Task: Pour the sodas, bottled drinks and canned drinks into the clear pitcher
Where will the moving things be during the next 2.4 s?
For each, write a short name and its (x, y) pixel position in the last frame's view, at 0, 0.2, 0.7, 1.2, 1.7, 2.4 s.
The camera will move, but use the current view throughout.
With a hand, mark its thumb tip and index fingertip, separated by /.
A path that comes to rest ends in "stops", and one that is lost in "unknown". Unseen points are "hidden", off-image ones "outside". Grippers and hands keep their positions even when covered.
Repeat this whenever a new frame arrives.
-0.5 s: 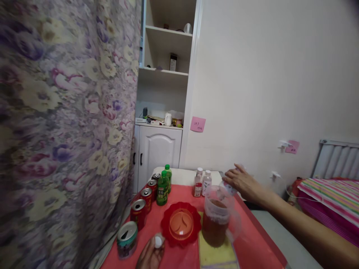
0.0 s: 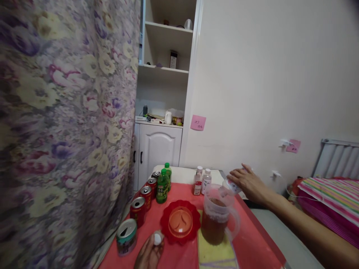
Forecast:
clear plastic bottle with white label: (236, 183) (237, 183) (239, 185) (209, 253) outside outside
white bottle cap: (158, 238) (158, 238) (159, 239) (162, 242) (188, 241) (193, 248)
left hand: (157, 237)/(156, 233) (157, 237)/(156, 234) (157, 237)/(157, 234) (161, 240)/(162, 236) (191, 244)/(192, 236) (200, 257)/(203, 237)
right hand: (242, 182)/(227, 178) (243, 182)/(228, 178) (243, 196)/(236, 178) outside/(202, 235) outside/(196, 251) outside/(195, 255)

